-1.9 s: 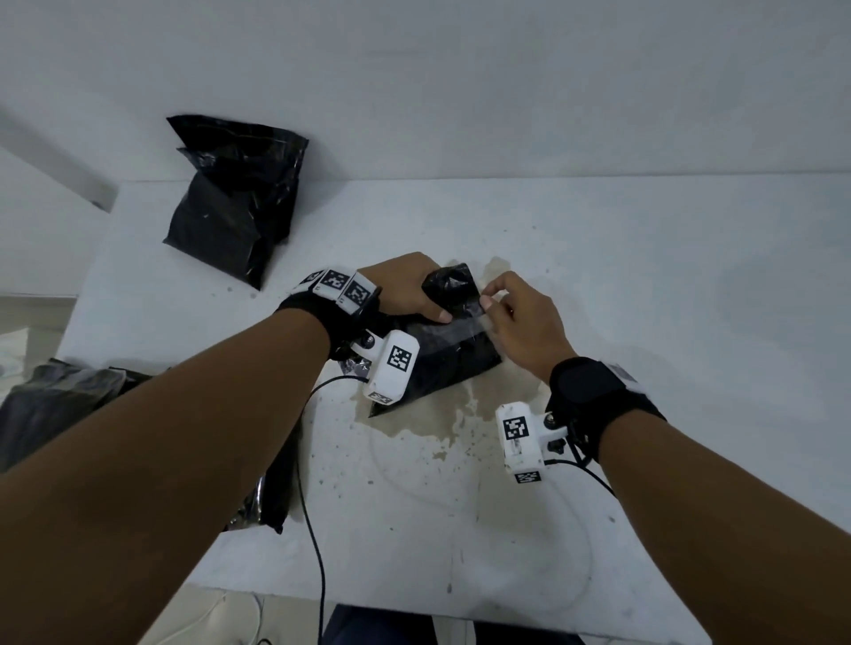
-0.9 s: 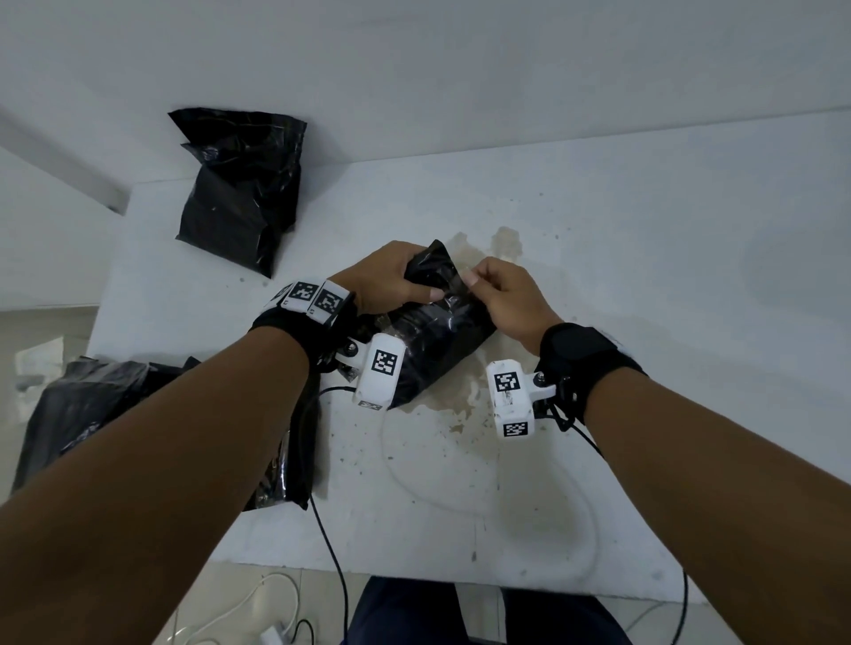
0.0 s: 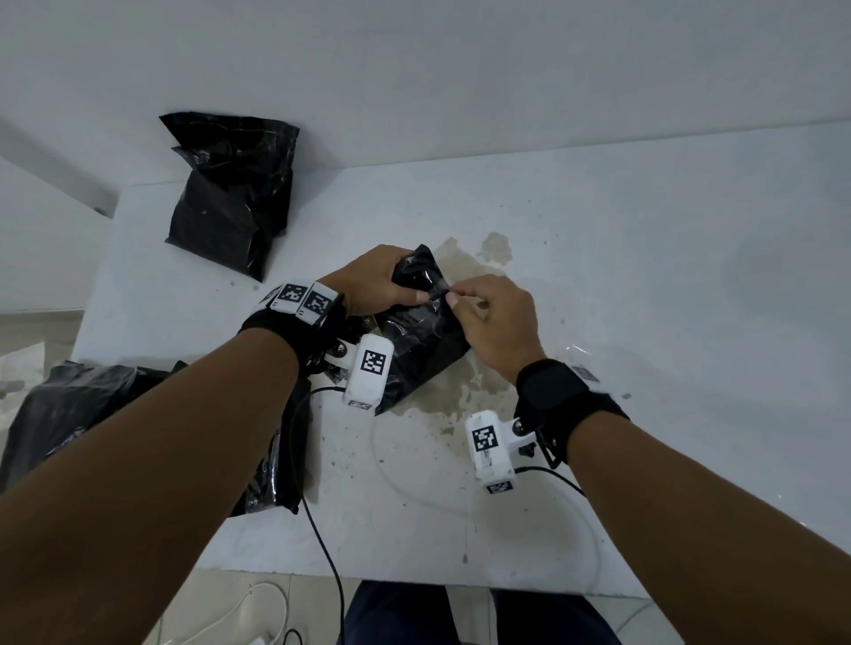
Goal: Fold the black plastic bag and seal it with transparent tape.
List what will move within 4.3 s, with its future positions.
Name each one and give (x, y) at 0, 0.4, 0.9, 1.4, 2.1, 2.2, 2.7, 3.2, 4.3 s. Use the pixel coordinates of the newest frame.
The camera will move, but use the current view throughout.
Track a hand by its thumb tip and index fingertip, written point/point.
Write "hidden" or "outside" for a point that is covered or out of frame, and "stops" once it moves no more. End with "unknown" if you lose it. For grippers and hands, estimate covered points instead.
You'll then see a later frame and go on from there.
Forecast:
black plastic bag: (419, 332) (420, 332) (419, 332) (417, 301) (419, 248) (421, 249) (428, 240) stops
strip of transparent tape: (419, 314) (418, 316) (416, 316) (413, 285) (408, 240) (410, 241) (414, 234) (411, 229) (410, 228)
left hand: (427, 296)/(427, 287) (423, 297)/(423, 286) (421, 298)/(420, 286) (389, 259)/(376, 239) (334, 236)/(329, 233) (338, 236)/(324, 232) (352, 237)/(349, 242) (352, 237)/(353, 257) (360, 228)/(381, 236)
right hand: (454, 293)/(452, 292) (448, 287)/(452, 290) (446, 280)/(445, 293) (443, 282)/(440, 283) (464, 239)/(460, 236) (466, 240)/(459, 236) (477, 231)/(471, 227) (473, 227)/(467, 219) (469, 221)/(462, 225)

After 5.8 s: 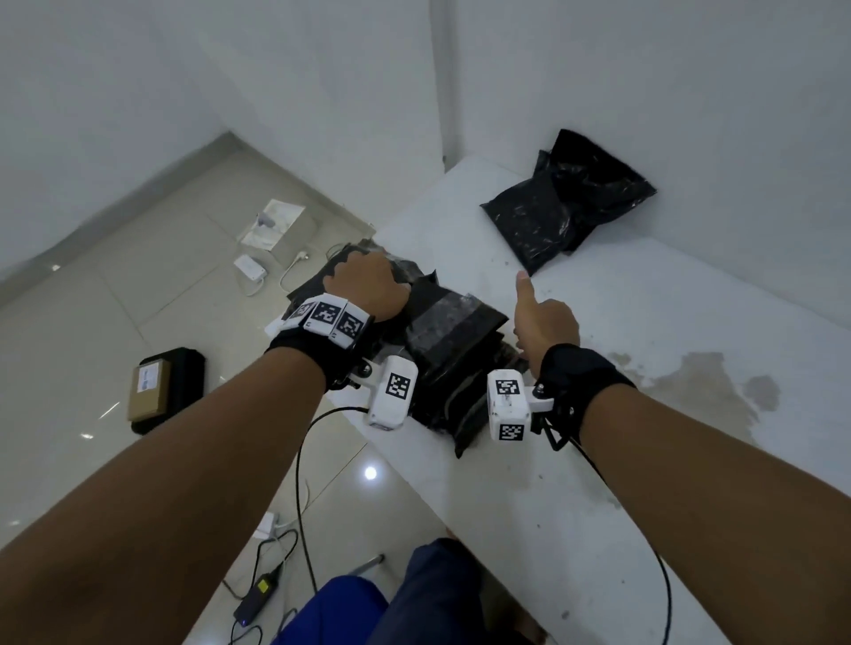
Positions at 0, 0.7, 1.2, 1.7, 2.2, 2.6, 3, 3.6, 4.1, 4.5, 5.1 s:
black plastic bag: (565, 201) (570, 197) (579, 223) (710, 303) (711, 374) (693, 357) (685, 363) (685, 361) (680, 366) stops
left hand: (413, 284)/(387, 277) (545, 197)/(527, 171) (563, 231)/(545, 226) (683, 256)/(665, 272) (669, 334)/(678, 334) (657, 312)/(655, 310) (625, 299)/(647, 295) (677, 291)/(652, 298) (655, 322)/(652, 300) (659, 320)/(651, 300) (651, 338)/(639, 317)
right hand: (524, 266)/(524, 326) (563, 216)/(562, 231) (576, 246)/(580, 252) (731, 303)/(707, 313) (748, 367)/(720, 374) (751, 354)/(747, 356) (777, 365)/(776, 349) (774, 328)/(774, 351) (737, 349)/(738, 355) (727, 349)/(740, 358) (708, 364)/(741, 359)

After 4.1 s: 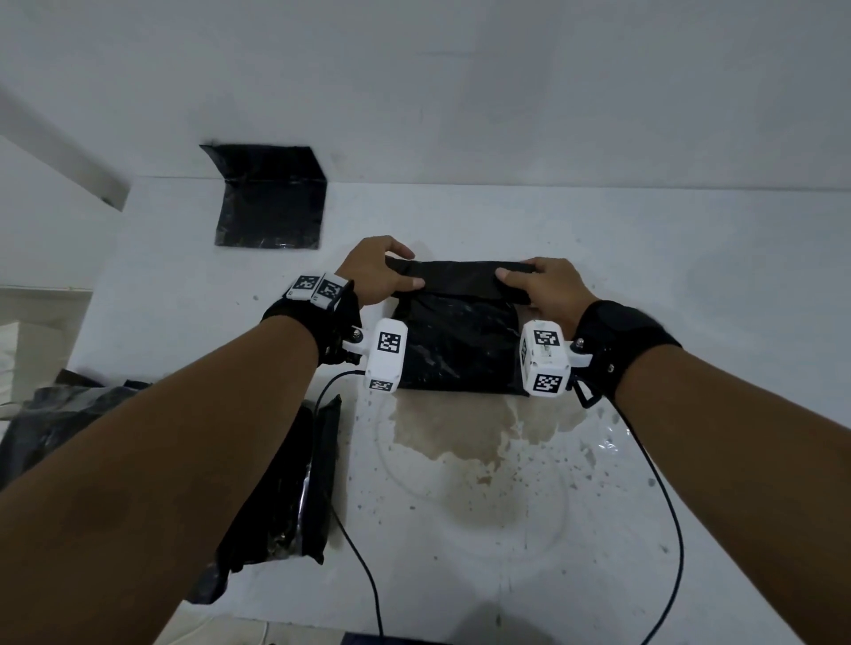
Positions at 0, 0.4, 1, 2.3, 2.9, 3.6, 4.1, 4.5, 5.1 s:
left hand: (422, 286)/(409, 262) (422, 284)/(407, 263) (427, 305)/(408, 285) (414, 278)/(403, 237) (603, 381)/(598, 375) (585, 384)/(578, 382) (601, 363)/(594, 371) (605, 353)/(590, 362) (596, 365)/(594, 378)
right hand: (496, 274)/(502, 275) (488, 280)/(504, 277) (483, 300)/(507, 274) (539, 284)/(553, 300) (674, 406)/(699, 386) (649, 404)/(653, 425) (625, 390)/(631, 406) (662, 383)/(686, 402) (731, 379)/(751, 379)

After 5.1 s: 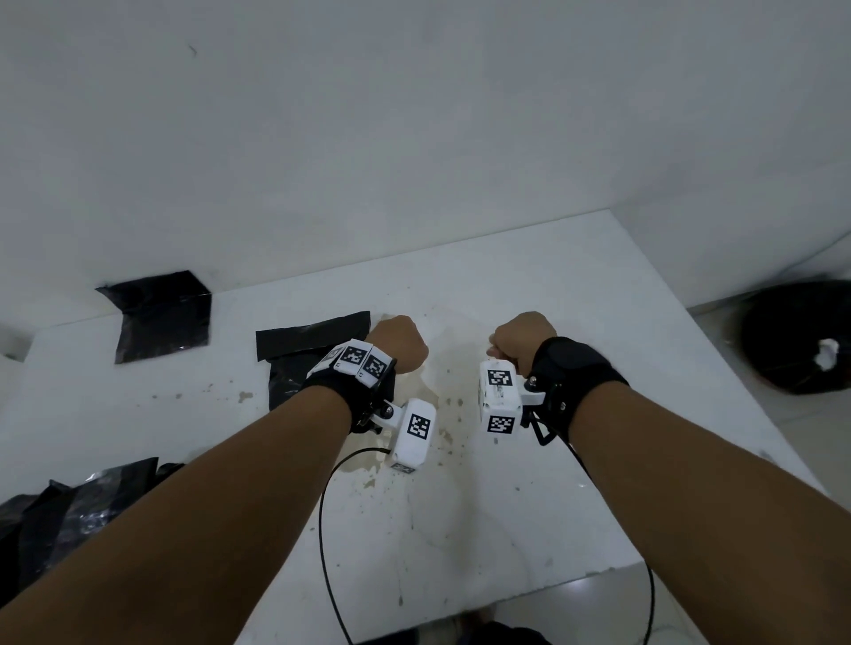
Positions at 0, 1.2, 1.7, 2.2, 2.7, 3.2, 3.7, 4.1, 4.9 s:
strip of transparent tape: hidden (344, 285) (299, 320) (309, 334) (312, 337) (313, 337) (316, 343) (319, 346) (326, 343)
left hand: (409, 356)/(411, 365) (304, 310)/(286, 323) (228, 327)/(218, 341) (242, 338)/(238, 347) (242, 341)/(238, 349) (242, 341)/(239, 351) (245, 347)/(242, 357) (251, 352)/(248, 362) (304, 314)/(291, 298)
right hand: (493, 338)/(496, 332) (401, 248)/(404, 249) (362, 294)/(371, 298) (367, 310)/(378, 316) (374, 314)/(383, 319) (375, 310)/(383, 316) (378, 319)/(385, 323) stops

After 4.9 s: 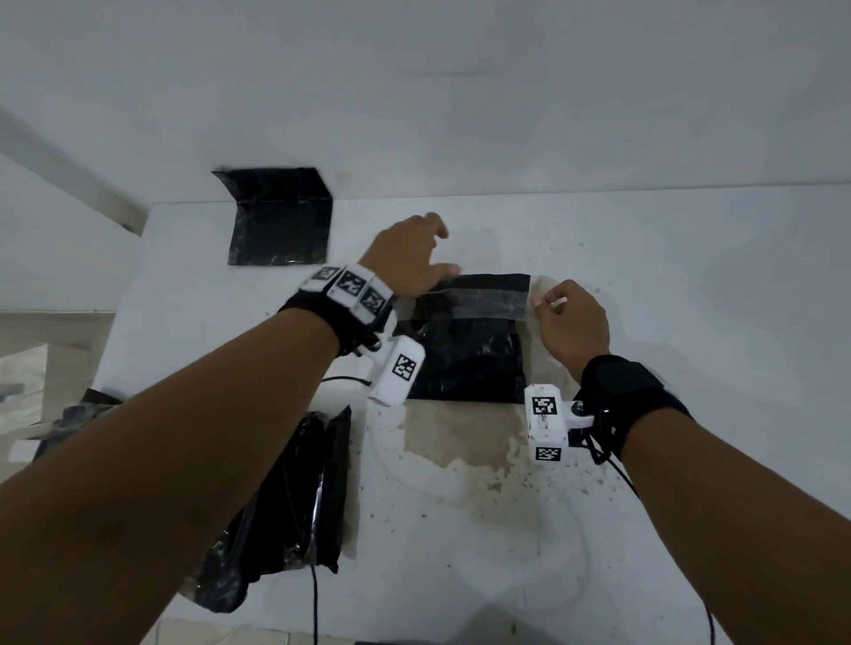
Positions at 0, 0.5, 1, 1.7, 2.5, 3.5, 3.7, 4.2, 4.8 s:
black plastic bag: (465, 340) (472, 345) (470, 364) (458, 375) (456, 351) (474, 279) (472, 288) (477, 292) (471, 283)
strip of transparent tape: (472, 305) (488, 313) (492, 322) (480, 335) (475, 312) (476, 245) (478, 248) (479, 254) (479, 244)
left hand: (458, 265)/(441, 238) (485, 316)/(474, 288) (492, 347)/(488, 321) (482, 364)/(490, 329) (468, 339)/(479, 296) (405, 231)/(393, 232) (411, 228)/(420, 251) (456, 280)/(451, 286) (456, 280)/(447, 268)
right hand: (540, 295)/(545, 301) (541, 305)/(549, 302) (545, 310)/(545, 329) (509, 339)/(509, 354) (513, 305)/(483, 347) (515, 250)/(497, 264) (514, 258)/(493, 273) (524, 254)/(502, 271) (537, 244)/(517, 277)

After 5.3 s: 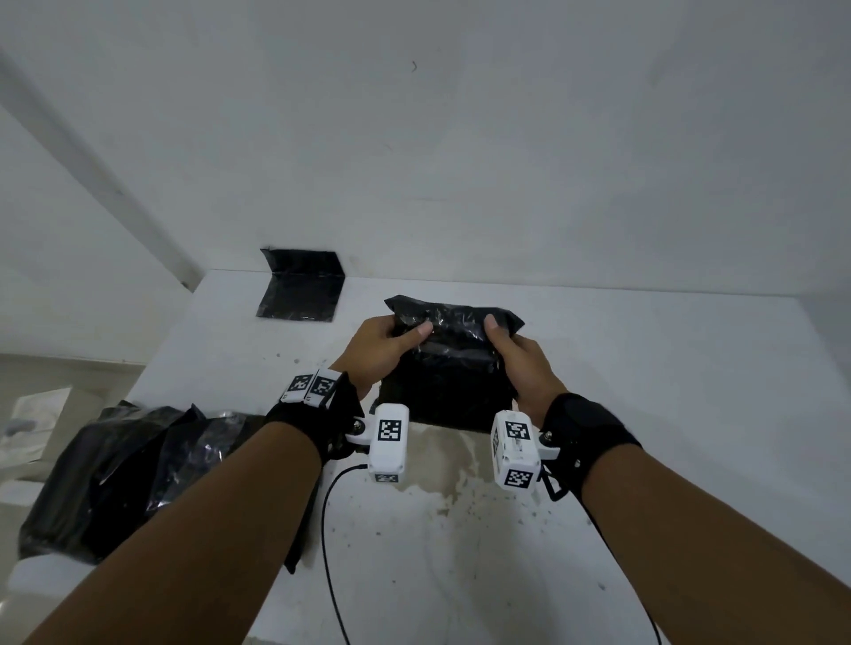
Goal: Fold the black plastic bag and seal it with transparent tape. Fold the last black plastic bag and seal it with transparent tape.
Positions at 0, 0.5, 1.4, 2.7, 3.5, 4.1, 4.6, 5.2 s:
black plastic bag: (449, 364) (436, 362) (248, 390) (239, 488) stops
black plastic bag: (302, 285) (302, 285) (302, 285) (302, 285) (292, 278) (289, 281) (301, 277) (436, 332)
strip of transparent tape: (451, 323) (442, 328) (221, 367) hidden hidden hidden hidden hidden
left hand: (426, 321)/(431, 328) (410, 320)/(417, 330) (187, 409)/(170, 421) (216, 321)/(208, 335) (276, 287)/(274, 300) (273, 303)/(271, 302) (283, 263)/(271, 287) (396, 332)/(408, 316)
right hand: (482, 321)/(470, 337) (476, 324)/(469, 362) (255, 388)/(259, 398) (285, 328)/(306, 343) (318, 275)/(328, 281) (319, 273)/(327, 282) (324, 266)/(345, 259) (472, 325)/(467, 320)

